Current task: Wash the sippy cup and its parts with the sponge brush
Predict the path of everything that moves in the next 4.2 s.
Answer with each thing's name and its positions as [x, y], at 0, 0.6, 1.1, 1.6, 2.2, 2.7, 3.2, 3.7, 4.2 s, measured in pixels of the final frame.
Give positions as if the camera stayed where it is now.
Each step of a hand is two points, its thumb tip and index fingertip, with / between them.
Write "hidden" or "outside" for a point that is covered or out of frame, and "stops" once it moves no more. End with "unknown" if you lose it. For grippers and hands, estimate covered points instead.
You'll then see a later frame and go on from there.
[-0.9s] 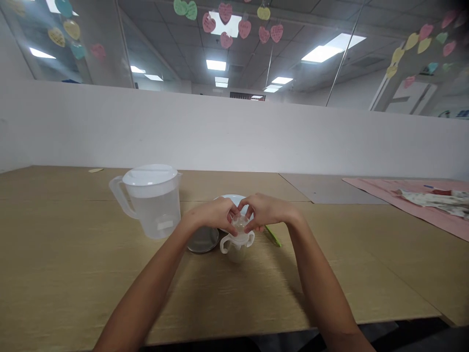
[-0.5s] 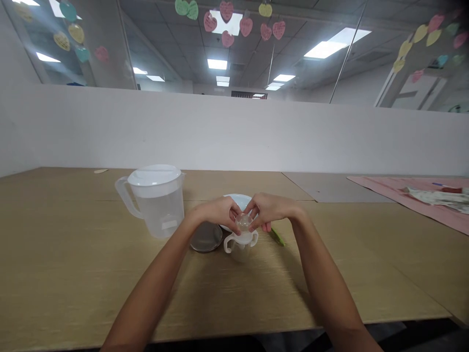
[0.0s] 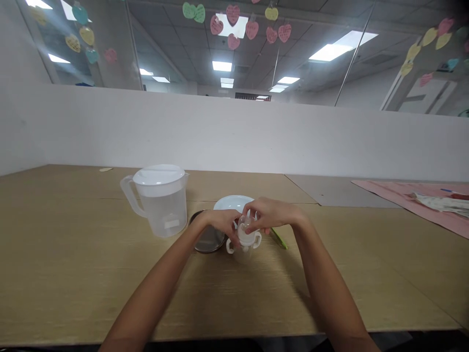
clear dome cap: [248, 223] [248, 219] [254, 208] hidden hidden hidden hidden hidden hidden
white screw collar ring: [246, 237] [246, 237] [246, 237] [246, 237] [247, 238] [247, 234] [254, 207] [273, 173] [261, 185]
clear silicone nipple: hidden hidden [247, 225] [247, 225] [248, 225] [249, 226] [257, 199] [280, 170] [265, 181]
left hand: [239, 249]/[246, 233] [239, 249]/[241, 235] [240, 249]/[243, 233] [240, 249]/[242, 233] [238, 249]/[243, 235] [238, 250]/[244, 234] [249, 233]/[258, 214] [249, 200]/[248, 208] [255, 206]/[250, 186]
right hand: [248, 234]/[245, 222] [248, 229]/[243, 220] [264, 212]/[251, 202] [253, 221]/[246, 218] [242, 241]/[240, 231] [247, 223]/[251, 224] [262, 195]/[256, 193] [285, 167]/[283, 162] [266, 176]/[267, 174]

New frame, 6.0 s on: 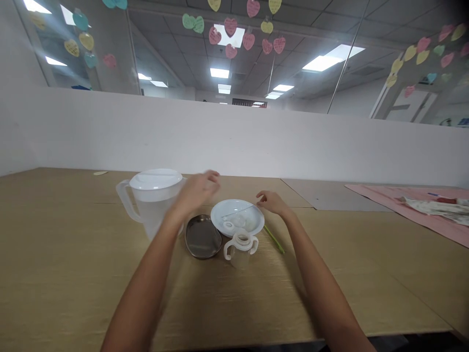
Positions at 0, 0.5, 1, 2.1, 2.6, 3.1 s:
clear plastic pitcher with white lid: [158, 203] [169, 202] [177, 201] stops
right hand: [259, 205]/[257, 199] [288, 218]/[289, 219] stops

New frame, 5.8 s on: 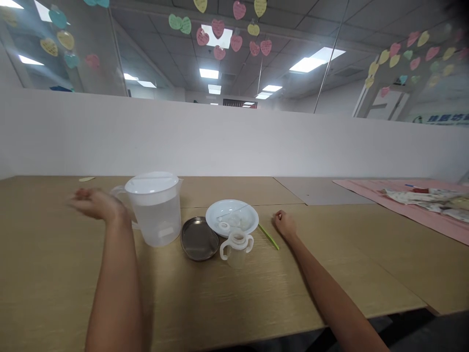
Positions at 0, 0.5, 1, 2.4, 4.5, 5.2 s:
clear dome cap: [242, 222] hidden hidden hidden hidden [239, 203]
weighted straw with white disc: hidden hidden hidden [233, 193] hidden [203, 240]
yellow sponge brush with green handle: [267, 234] [265, 233] [264, 228] [265, 199] [255, 210] [255, 210]
right hand: [277, 218]/[276, 217] [261, 226]/[265, 232] [261, 228]/[264, 230] [268, 212]/[264, 207] [266, 218]/[262, 217] [261, 217]/[263, 219]

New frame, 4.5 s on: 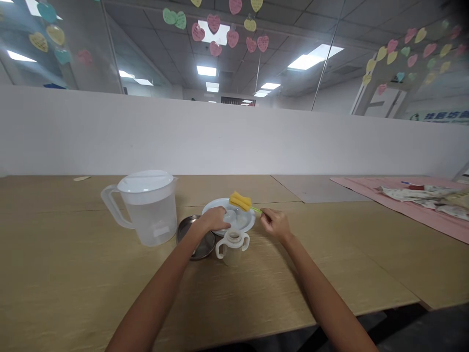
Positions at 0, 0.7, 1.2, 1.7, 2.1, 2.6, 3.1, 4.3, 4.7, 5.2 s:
clear dome cap: hidden [236, 201] [239, 200] [205, 194] [191, 216] [194, 222] stops
clear silicone nipple: hidden hidden hidden hidden hidden hidden hidden [239, 194] [212, 195] [194, 229]
yellow sponge brush with green handle: [252, 208] [252, 208] [255, 207] [260, 203] [255, 204] [256, 204] [256, 203] [259, 209] [251, 211] [252, 210]
left hand: [230, 226]/[227, 214] [235, 209]/[239, 196] [235, 209]/[241, 192] [205, 199]/[208, 187] [194, 221]/[199, 214] [202, 216]/[206, 209] [237, 223]/[241, 221] [235, 193]/[234, 190] [212, 189]/[210, 189] [191, 229]/[197, 223]
right hand: [264, 216]/[259, 216] [258, 215]/[260, 218] [255, 212]/[262, 222] [260, 209]/[267, 220] [258, 210]/[267, 221] [258, 210]/[265, 220] [258, 210]/[266, 219] [259, 213]/[262, 219] [254, 216]/[261, 220] [254, 215]/[262, 220]

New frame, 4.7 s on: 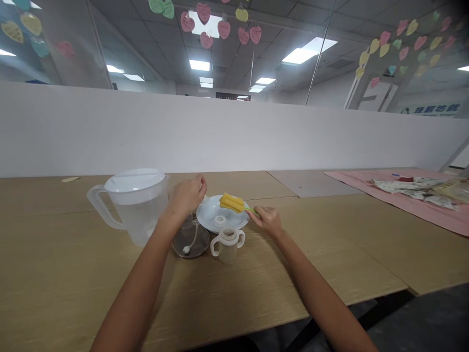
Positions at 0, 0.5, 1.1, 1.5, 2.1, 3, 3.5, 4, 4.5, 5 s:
clear sippy cup with white handles: [228, 246] [228, 246] [228, 246] [228, 246] [228, 246] [228, 246] [228, 246] [229, 247] [220, 194] [215, 201]
white screw collar ring: [220, 220] [220, 220] [223, 217] [227, 194] [231, 198] [189, 221] [183, 236] stops
clear silicone nipple: [203, 194] [187, 228] [187, 233] [187, 236] [187, 236] [187, 236] hidden hidden hidden hidden
yellow sponge brush with green handle: [245, 208] [246, 207] [246, 207] [248, 208] [249, 208] [254, 202] [251, 203] [253, 201] [256, 197] [239, 207]
left hand: [205, 187]/[204, 187] [186, 228]/[192, 222] [224, 222]/[223, 220] [229, 202]/[230, 186] [231, 206]/[237, 190] [189, 225]/[192, 212] [194, 226]/[193, 222] [234, 256]/[238, 230] [228, 204]/[227, 184] [223, 207]/[231, 200]
right hand: [248, 213]/[256, 217] [249, 211]/[257, 216] [250, 211]/[258, 216] [251, 212]/[258, 217] [251, 212]/[257, 218] [256, 207]/[264, 215] [255, 208]/[262, 215] [258, 208]/[262, 213] [263, 206]/[259, 200] [246, 213]/[245, 209]

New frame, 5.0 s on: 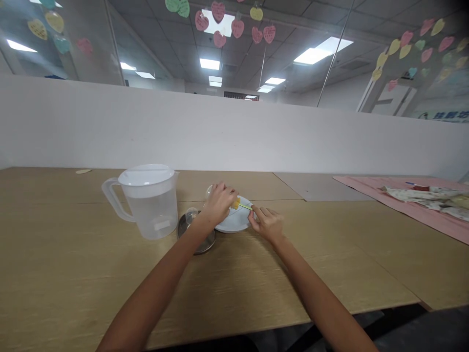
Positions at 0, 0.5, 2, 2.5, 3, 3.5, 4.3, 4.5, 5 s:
clear sippy cup with white handles: [222, 198] [213, 195] [244, 247] stops
weighted straw with white disc: [198, 237] [198, 237] [198, 237] [198, 237] [192, 234] [210, 188] [223, 191] stops
yellow sponge brush with green handle: [245, 206] [268, 199] [262, 227] [262, 227] [262, 227] [262, 227] [262, 227] [262, 227] hidden
thin wire straw brush: [233, 213] [233, 213] [233, 213] [233, 211] [227, 209] [246, 183] [246, 180] [243, 177] hidden
left hand: [229, 205]/[238, 199] [228, 201]/[232, 192] [196, 228]/[194, 225] [199, 229]/[202, 229] [200, 225]/[200, 226] [220, 188]/[221, 185] [233, 190]/[233, 192] [236, 193]/[236, 196] [236, 187]/[237, 196]
right hand: [252, 213]/[251, 208] [276, 205]/[278, 209] [247, 204]/[250, 202] [245, 196]/[246, 195] [231, 196]/[234, 197] [250, 168]/[244, 187] [241, 172]/[236, 192] [243, 167]/[237, 187] [236, 172]/[234, 191]

